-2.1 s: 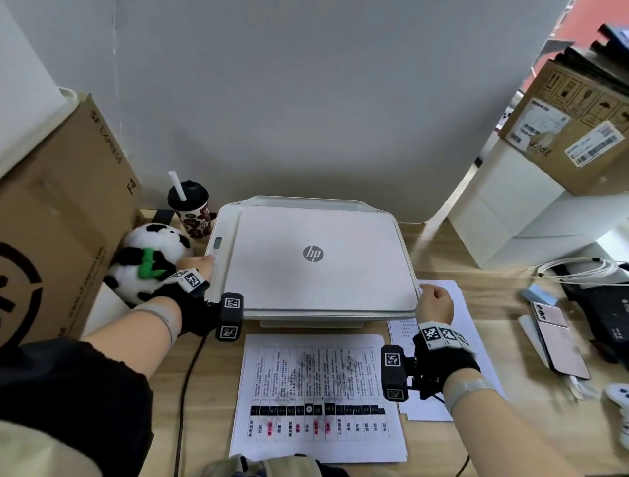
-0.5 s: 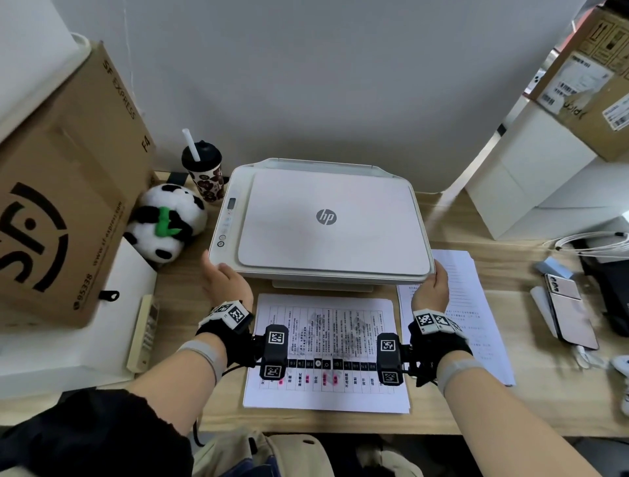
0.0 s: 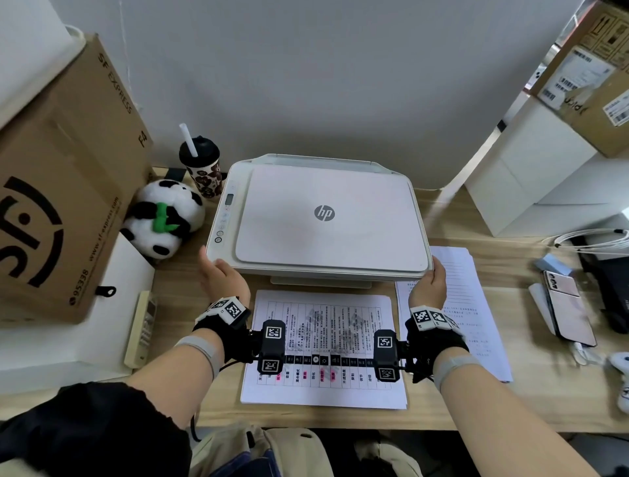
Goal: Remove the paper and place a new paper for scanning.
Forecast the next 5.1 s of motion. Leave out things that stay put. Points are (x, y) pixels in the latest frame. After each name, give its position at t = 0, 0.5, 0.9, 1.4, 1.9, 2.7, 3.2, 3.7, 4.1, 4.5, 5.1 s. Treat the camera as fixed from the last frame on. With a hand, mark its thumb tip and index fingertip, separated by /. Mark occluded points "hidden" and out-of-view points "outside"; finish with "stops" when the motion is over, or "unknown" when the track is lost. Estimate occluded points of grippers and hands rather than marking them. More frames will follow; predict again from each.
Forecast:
white HP scanner lid: (326, 215) (326, 215) (326, 215) (326, 215) (326, 215) (341, 156) (339, 102) stops
sheet with four gray text blocks: hidden hidden hidden hidden hidden (327, 218) (319, 218) (324, 213) (340, 194) (336, 193) (336, 241)
left hand: (214, 261)/(199, 248) (214, 261)/(200, 247) (214, 261)/(199, 248) (214, 261)/(199, 247) (218, 249)/(200, 225) (224, 127)/(231, 133) (249, 61)/(257, 62) (251, 137)/(259, 137) (271, 189)/(268, 191) (245, 161)/(268, 169) (268, 216)/(263, 214)
right hand: (433, 271)/(432, 257) (432, 271)/(432, 257) (433, 272)/(432, 257) (433, 272)/(432, 257) (433, 270)/(431, 257) (437, 238)/(427, 224) (373, 226)/(389, 219) (387, 217)/(390, 211) (408, 208)/(402, 200) (419, 210)/(416, 197) (405, 260)/(404, 265)

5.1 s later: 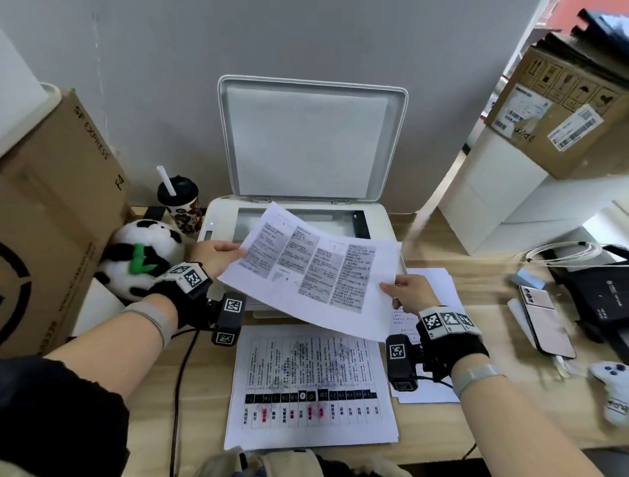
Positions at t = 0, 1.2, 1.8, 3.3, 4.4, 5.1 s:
sheet with four gray text blocks: (314, 271) (444, 333) (412, 292) stops
sheet with black bar and pink marks: (311, 384) (311, 384) (309, 381) (317, 381) (312, 200) (302, 252)
left hand: (246, 251)/(242, 249) (293, 342)/(296, 353) (238, 343)/(239, 347) (241, 356)/(234, 349) (205, 182)/(242, 204) (240, 269)/(239, 255)
right hand: (384, 285)/(384, 291) (476, 403)/(463, 394) (380, 347)/(372, 357) (398, 348)/(393, 342) (421, 216)/(406, 216) (372, 269)/(366, 263)

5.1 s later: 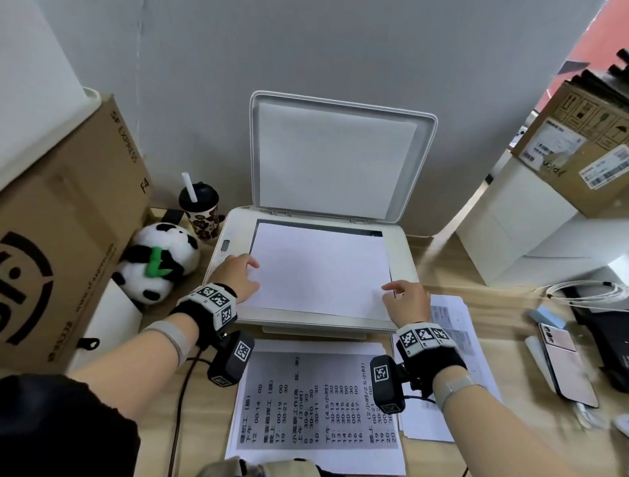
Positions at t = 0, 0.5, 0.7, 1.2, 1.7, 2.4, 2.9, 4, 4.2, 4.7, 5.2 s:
white HP scanner lid: (337, 158) (337, 158) (337, 158) (337, 158) (337, 158) (335, 157) (333, 220) (322, 264) stops
left hand: (256, 282)/(255, 267) (274, 282)/(268, 259) (275, 281)/(269, 259) (275, 280)/(269, 258) (273, 244)/(266, 228) (254, 165)/(259, 164) (217, 198)/(236, 202) (219, 258)/(220, 277) (215, 263)/(212, 280) (215, 289)/(196, 285) (212, 307)/(191, 292)
right hand: (389, 294)/(383, 287) (367, 291)/(376, 272) (367, 290)/(376, 269) (368, 289)/(377, 268) (394, 272)/(399, 262) (417, 263)/(416, 254) (447, 256)/(425, 254) (427, 305)/(424, 300) (434, 315)/(427, 307) (427, 319)/(424, 309) (424, 322)/(423, 307)

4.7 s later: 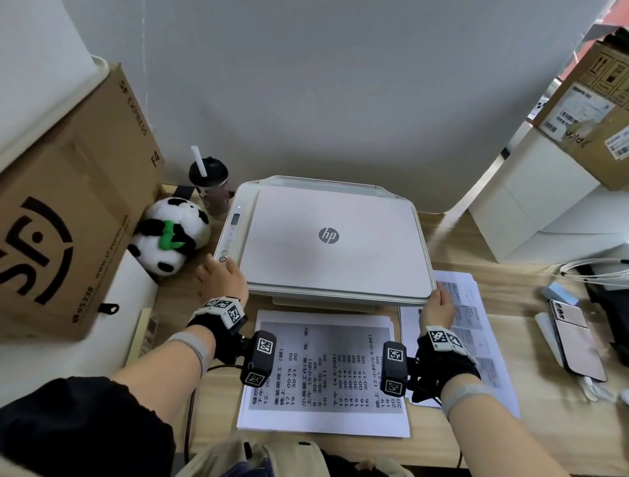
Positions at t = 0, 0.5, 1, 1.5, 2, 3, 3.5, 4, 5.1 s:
white HP scanner lid: (331, 238) (331, 238) (331, 238) (331, 238) (331, 238) (331, 238) (331, 238) (331, 237) (346, 127)
left hand: (227, 260)/(208, 257) (224, 277)/(203, 263) (223, 277)/(202, 262) (223, 277)/(202, 262) (223, 277)/(202, 262) (223, 276)/(202, 263) (223, 276)/(204, 262) (242, 256)/(238, 251) (253, 123)/(264, 125)
right hand: (436, 292)/(433, 283) (433, 296)/(432, 281) (437, 296)/(436, 283) (437, 294)/(437, 283) (437, 295)/(437, 284) (438, 295)/(436, 283) (437, 296)/(435, 283) (437, 296)/(436, 284) (381, 254)/(393, 244)

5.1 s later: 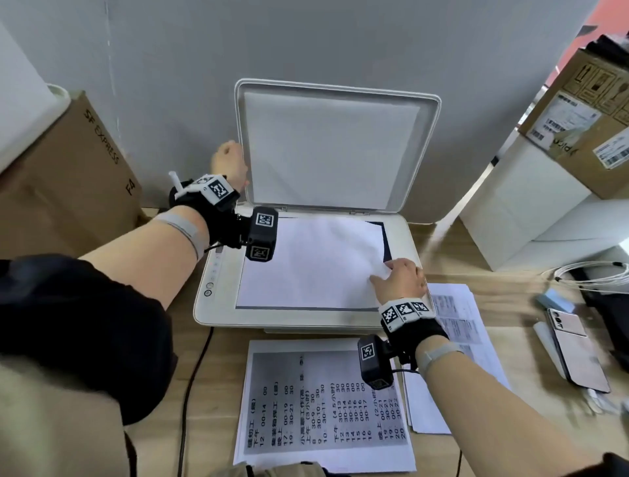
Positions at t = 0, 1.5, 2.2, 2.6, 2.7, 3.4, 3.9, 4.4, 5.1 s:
sheet with black bar and pink marks: (313, 263) (338, 271) (357, 285) (471, 290) (476, 317) (464, 364) (460, 336) stops
sheet with gray timetable: (322, 403) (322, 403) (322, 403) (322, 403) (322, 403) (322, 403) (320, 399) (321, 400) (342, 400)
left hand: (233, 148)/(245, 150) (254, 251)/(268, 253) (272, 279)/(271, 277) (317, 337)/(320, 363) (317, 350)/(318, 373) (281, 362)/(286, 372) unknown
right hand: (376, 275)/(386, 263) (421, 278)/(418, 272) (422, 307)/(421, 311) (483, 356)/(481, 363) (484, 376)/(486, 384) (467, 426)/(476, 422) (398, 377)/(390, 379) (398, 385)/(393, 391) (426, 371)/(416, 368)

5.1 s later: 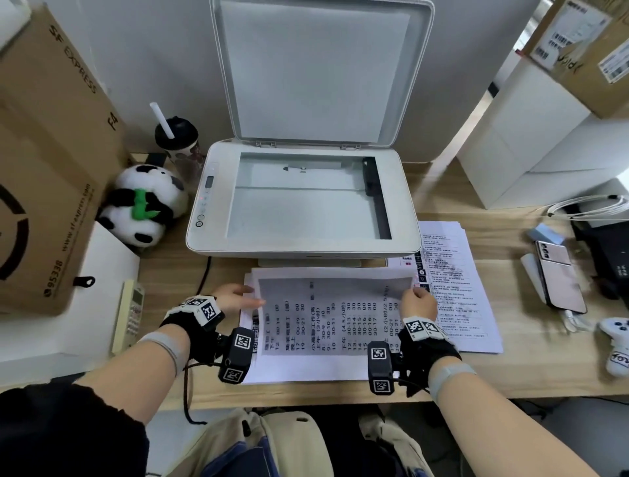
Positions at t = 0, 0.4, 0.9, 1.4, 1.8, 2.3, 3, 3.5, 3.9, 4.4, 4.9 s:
white HP scanner lid: (318, 72) (318, 72) (318, 72) (318, 72) (318, 72) (318, 72) (318, 72) (318, 72) (319, 67) (319, 113) (314, 177)
sheet with gray timetable: (332, 323) (359, 236) (315, 184) (305, 201) (305, 194) stops
left hand: (264, 303)/(250, 293) (275, 212)/(273, 213) (230, 169)/(239, 176) (238, 213)/(236, 200) (242, 208)/(242, 195) (264, 211)/(256, 191) (263, 213)/(256, 194) (251, 147)/(240, 135) (221, 71)/(235, 83) (195, 97)/(208, 98) (205, 165)/(214, 172)
right hand: (411, 295)/(402, 294) (448, 215)/(440, 218) (409, 182)/(396, 189) (377, 221)/(377, 204) (378, 216)/(377, 204) (355, 213)/(372, 195) (356, 213)/(373, 195) (401, 192)/(396, 187) (410, 188)/(402, 180) (431, 173)/(419, 167) (434, 195)/(422, 203)

